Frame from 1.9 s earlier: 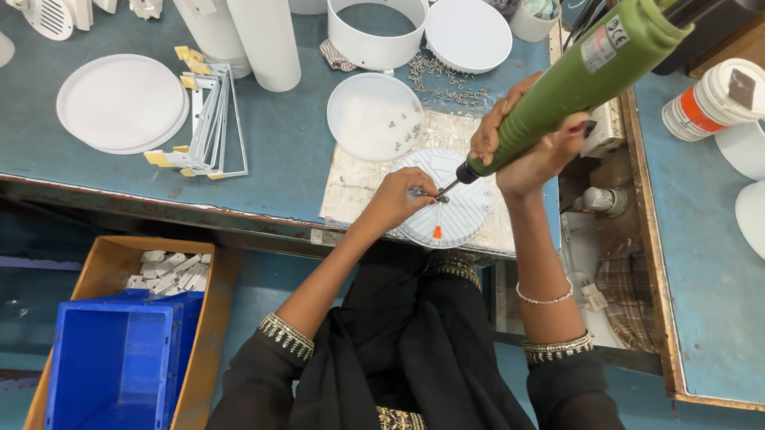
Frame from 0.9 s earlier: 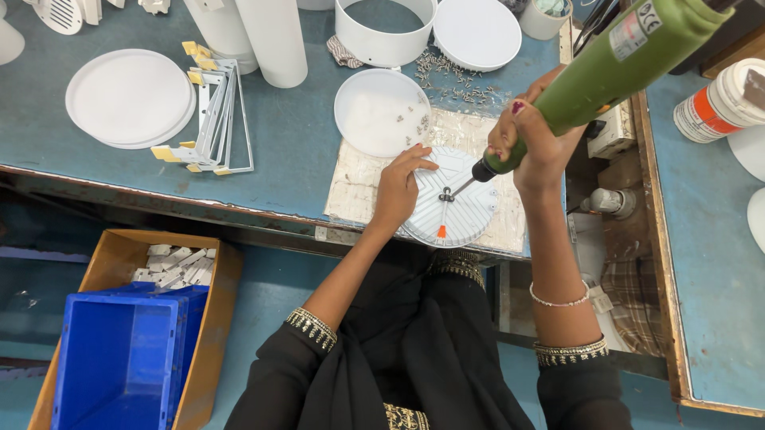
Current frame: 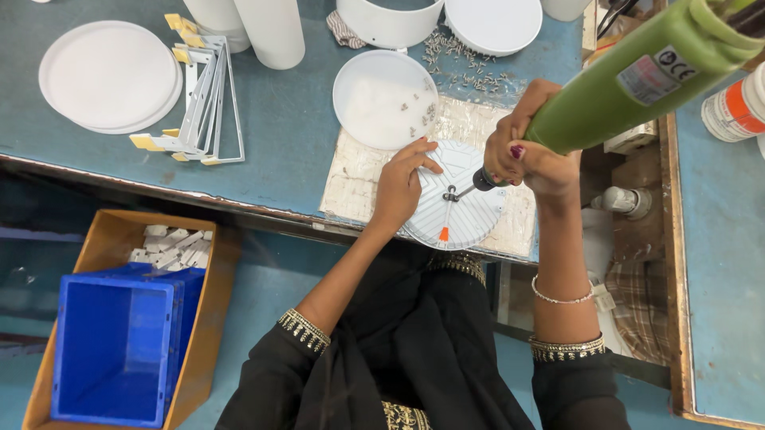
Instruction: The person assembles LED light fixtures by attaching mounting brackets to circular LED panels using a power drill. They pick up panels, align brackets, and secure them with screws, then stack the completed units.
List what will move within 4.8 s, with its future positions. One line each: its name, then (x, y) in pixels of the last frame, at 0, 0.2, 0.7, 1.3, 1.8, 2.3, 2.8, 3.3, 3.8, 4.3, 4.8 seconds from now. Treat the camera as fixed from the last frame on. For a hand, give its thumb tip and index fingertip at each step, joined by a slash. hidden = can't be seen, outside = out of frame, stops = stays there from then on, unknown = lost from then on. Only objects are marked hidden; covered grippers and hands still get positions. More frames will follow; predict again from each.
green electric screwdriver: (610, 93) (618, 85) (643, 81) (639, 78) (640, 79) (610, 71) (636, 75) (677, 74) (641, 105) (725, 53) outside
round white LED panel: (452, 195) (451, 192) (453, 205) (452, 206) (451, 205) (451, 202) (452, 208) (455, 209) (452, 206) (461, 224) (473, 233)
left hand: (413, 171)/(436, 171) (411, 170)/(433, 169) (412, 174)/(434, 176) (412, 174)/(435, 177) (412, 174)/(434, 177) (413, 178)/(434, 178) (413, 176)/(433, 178) (413, 174)/(433, 179) (413, 176)/(433, 177) (415, 185)/(435, 178) (445, 237)/(462, 227)
right hand: (515, 144)/(526, 130) (529, 136)/(535, 122) (549, 132)/(554, 111) (548, 130)/(552, 110) (548, 133)/(552, 110) (522, 134)/(525, 116) (549, 129)/(550, 116) (583, 128)/(585, 116) (535, 135)/(556, 127) (624, 95)/(643, 73) outside

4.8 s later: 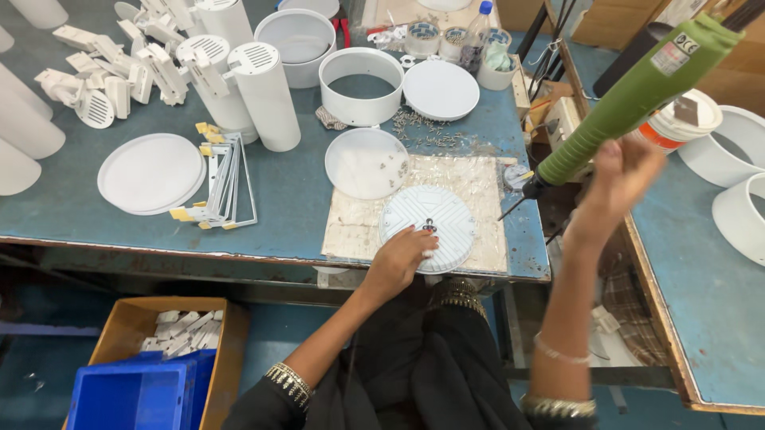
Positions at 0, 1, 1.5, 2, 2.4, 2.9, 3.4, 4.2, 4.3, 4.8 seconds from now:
green electric screwdriver: (616, 113) (565, 139) stops
round white diffuser cover: (149, 172) (149, 172) (149, 172) (156, 170) (146, 148) (371, 282) (541, 313) (437, 323) (437, 321) (439, 328)
left hand: (424, 253)/(434, 243) (369, 207)/(381, 211) (345, 187)/(335, 189) (164, 204)/(159, 187) (134, 152)/(123, 151) (321, 275)/(329, 273) (356, 254)/(369, 249) (419, 332)/(436, 311) (415, 322)/(429, 301) (398, 195)/(388, 193)
right hand: (611, 149)/(615, 151) (467, 228)/(467, 228) (474, 229)/(477, 227) (483, 223)/(480, 227) (479, 225)/(477, 230) (445, 285)/(462, 235) (573, 319)/(570, 305) (462, 337)/(458, 316) (465, 334)/(460, 315) (468, 342)/(464, 329)

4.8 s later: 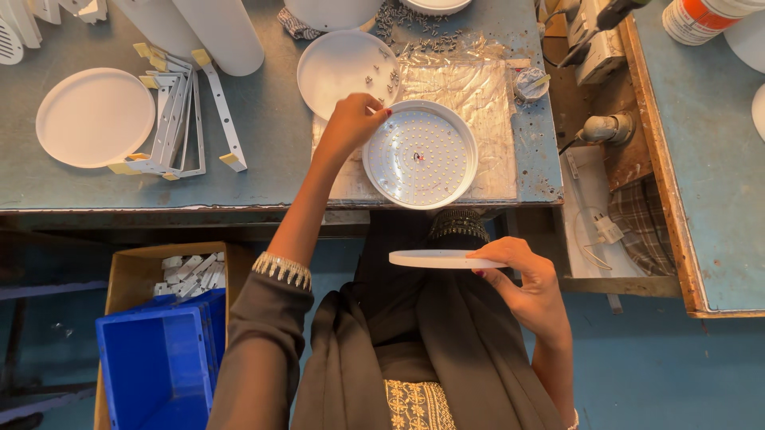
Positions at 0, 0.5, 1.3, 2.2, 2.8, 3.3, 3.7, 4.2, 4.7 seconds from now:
round white LED panel: (420, 155) (426, 154) (435, 145) (447, 167) (447, 174) (452, 170) (453, 185) (453, 183) (447, 179)
round white diffuser cover: (447, 259) (445, 261) (450, 226) (445, 234) (623, 233) (502, 251) (443, 236) (440, 230) (454, 200)
left hand: (391, 113)/(380, 110) (428, 98)/(408, 120) (435, 141)/(441, 109) (431, 167)/(460, 133) (431, 182)/(470, 158) (458, 185)/(476, 155) (463, 215)/(485, 179) (461, 215)/(483, 176) (455, 213)/(472, 159)
right hand: (478, 271)/(474, 258) (470, 270)/(466, 257) (490, 249)/(484, 243) (488, 254)/(484, 250) (628, 233)/(625, 210) (576, 282)/(563, 271) (488, 259)/(473, 251) (482, 244)/(469, 237) (465, 200)/(466, 193)

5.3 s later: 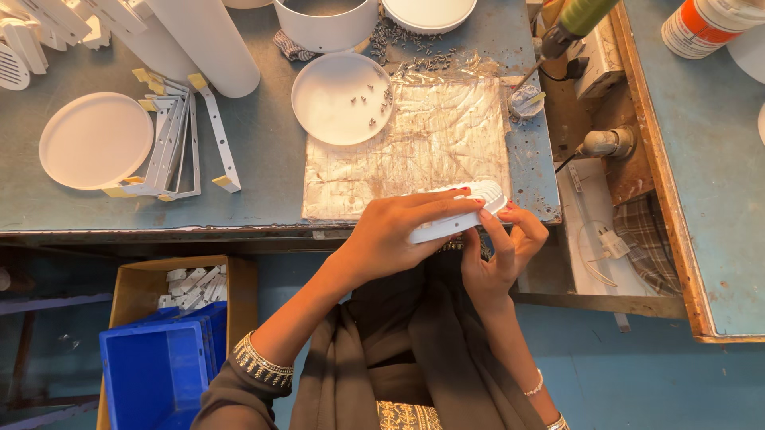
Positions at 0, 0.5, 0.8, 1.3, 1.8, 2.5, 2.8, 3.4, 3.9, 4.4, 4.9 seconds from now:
round white LED panel: (445, 215) (436, 216) (433, 216) (394, 204) (383, 200) (408, 193) (406, 200) (400, 202) (409, 204) (411, 209) (414, 202)
round white diffuser cover: (448, 229) (445, 238) (440, 237) (398, 217) (384, 207) (412, 204) (410, 213) (405, 211) (413, 215) (413, 220) (417, 213)
small metal screw: hidden hidden hidden hidden hidden hidden hidden (386, 83) (440, 204) (435, 214) (440, 204)
left hand: (455, 238)/(475, 204) (443, 247)/(459, 182) (438, 247)/(453, 181) (361, 216)/(340, 160) (334, 197)/(347, 183) (408, 215)/(410, 178) (410, 222)/(412, 187) (405, 219)/(405, 186) (422, 220)/(423, 187) (429, 221)/(430, 189) (434, 215)/(433, 188)
right hand: (466, 221)/(483, 215) (462, 230)/(489, 210) (456, 231)/(483, 208) (453, 235)/(443, 212) (443, 224)/(434, 207) (392, 78)/(388, 79) (391, 75)/(386, 76) (380, 78)/(382, 75) (454, 199)/(442, 194) (443, 211)/(438, 213) (445, 201)/(440, 201)

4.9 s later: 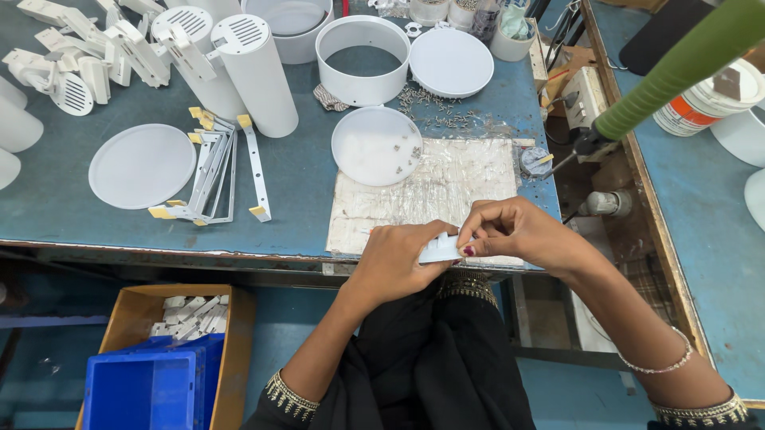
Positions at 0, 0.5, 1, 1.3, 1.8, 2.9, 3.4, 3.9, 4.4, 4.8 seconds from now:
green electric screwdriver: (675, 69) (630, 51) (705, 154) (697, 258) (672, 256) (603, 291) (683, 192) (660, 67) stops
round white LED panel: (435, 247) (446, 242) (446, 245) (447, 245) (445, 244) (446, 245) (431, 256) (401, 227) (441, 217) (440, 238)
round white diffuser cover: (438, 258) (450, 252) (449, 253) (450, 253) (448, 254) (447, 254) (436, 266) (410, 238) (441, 224) (439, 254)
left hand: (454, 261)/(453, 235) (457, 259)/(451, 231) (458, 261)/(455, 231) (458, 262)/(455, 231) (457, 263)/(454, 233) (456, 261)/(451, 232) (439, 273)/(436, 243) (381, 235)/(374, 216) (390, 227)/(388, 199) (406, 253)/(418, 227)
right hand: (465, 248)/(460, 248) (627, 49)/outside outside/(701, 134) outside/(741, 211) outside/(720, 214) (686, 253)/(623, 249) outside/(674, 147) (636, 173)/(679, 144) (485, 254)/(491, 226) (480, 260)/(469, 231)

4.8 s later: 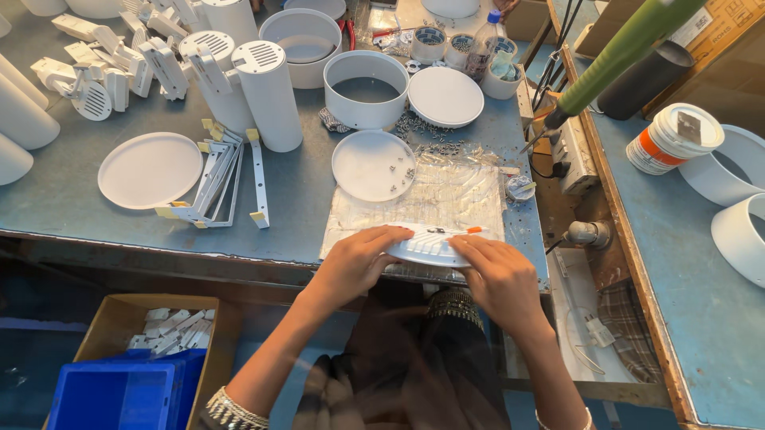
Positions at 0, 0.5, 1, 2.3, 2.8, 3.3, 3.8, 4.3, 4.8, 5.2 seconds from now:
green electric screwdriver: (622, 50) (622, 50) (622, 50) (622, 50) (622, 50) (622, 50) (622, 50) (622, 50) (634, 137) (660, 249)
round white LED panel: (428, 245) (417, 246) (414, 255) (416, 254) (429, 260) (433, 253) (429, 247) (434, 245) (437, 247) (441, 246)
round white diffuser cover: (427, 259) (416, 258) (416, 270) (419, 264) (431, 273) (435, 263) (431, 255) (437, 253) (440, 256) (443, 255)
small metal screw: hidden hidden hidden hidden (439, 215) (445, 259) (440, 250) stops
left hand: (396, 258)/(408, 233) (371, 253)/(382, 225) (407, 271)/(428, 241) (421, 275)/(419, 246) (440, 280)/(437, 249) (452, 264)/(440, 245) (452, 260)/(442, 240) (451, 264)/(441, 238) stops
right hand: (464, 268)/(454, 238) (463, 260)/(457, 235) (458, 265)/(445, 238) (406, 178)/(412, 175) (446, 209)/(448, 203) (455, 261)/(448, 260) (445, 252)/(449, 249) (547, 142)/(585, 124) (679, 145)/(619, 145) outside/(682, 223)

